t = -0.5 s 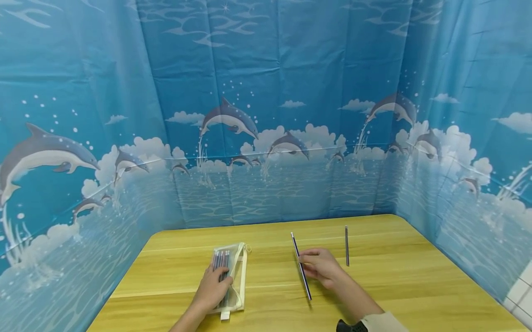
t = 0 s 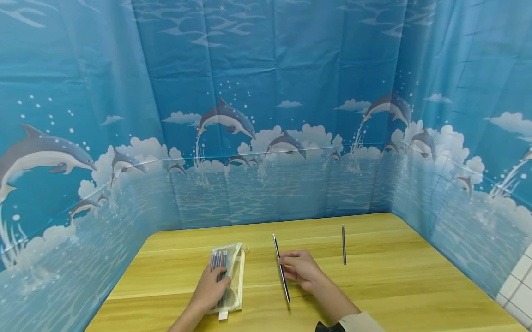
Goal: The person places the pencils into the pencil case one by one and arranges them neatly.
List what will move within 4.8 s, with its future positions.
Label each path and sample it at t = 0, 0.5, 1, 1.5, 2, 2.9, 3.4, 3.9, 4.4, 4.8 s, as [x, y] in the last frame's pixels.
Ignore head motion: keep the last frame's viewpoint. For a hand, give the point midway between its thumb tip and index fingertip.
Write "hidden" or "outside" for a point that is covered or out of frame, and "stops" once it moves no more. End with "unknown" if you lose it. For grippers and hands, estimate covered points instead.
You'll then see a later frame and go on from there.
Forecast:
dark blue pencil: [281, 267] [269, 272] [253, 275] [243, 280] [237, 280] hidden hidden hidden hidden hidden
right hand: [287, 259] [274, 262] [260, 265] [250, 269] [244, 269] [239, 269] [240, 265] [243, 264] [246, 262] [250, 261]

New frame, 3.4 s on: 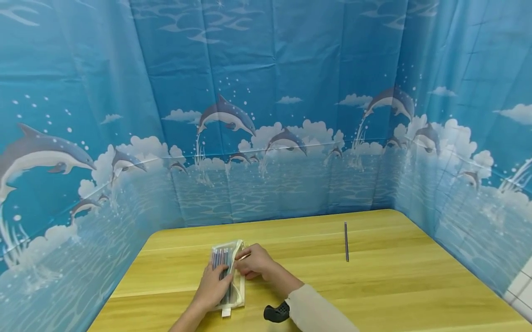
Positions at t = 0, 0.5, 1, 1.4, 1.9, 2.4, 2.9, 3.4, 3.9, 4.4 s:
right hand: [242, 263] [244, 262] [248, 259] [251, 259] [258, 258] [266, 256] [274, 254] [286, 251] [299, 246] [311, 242]

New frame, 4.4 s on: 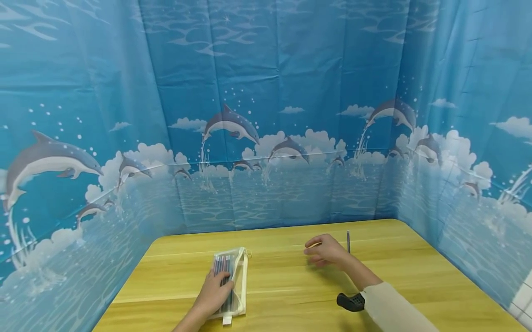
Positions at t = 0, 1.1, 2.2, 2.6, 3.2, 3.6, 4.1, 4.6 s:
dark blue pencil: [349, 245] [348, 251] [351, 251] [352, 248] [340, 244] [337, 242] [328, 244] [317, 249]
right hand: [313, 249] [356, 242] [360, 255] [362, 249] [351, 245] [347, 245] [338, 247] [326, 251]

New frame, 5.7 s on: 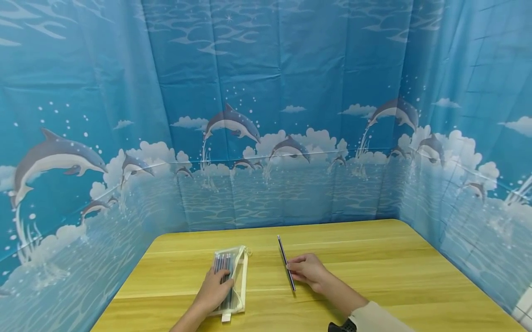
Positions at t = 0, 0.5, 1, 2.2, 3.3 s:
dark blue pencil: [287, 264] [275, 268] [262, 278] [243, 288] hidden
right hand: [296, 264] [284, 270] [269, 278] [249, 279] unknown

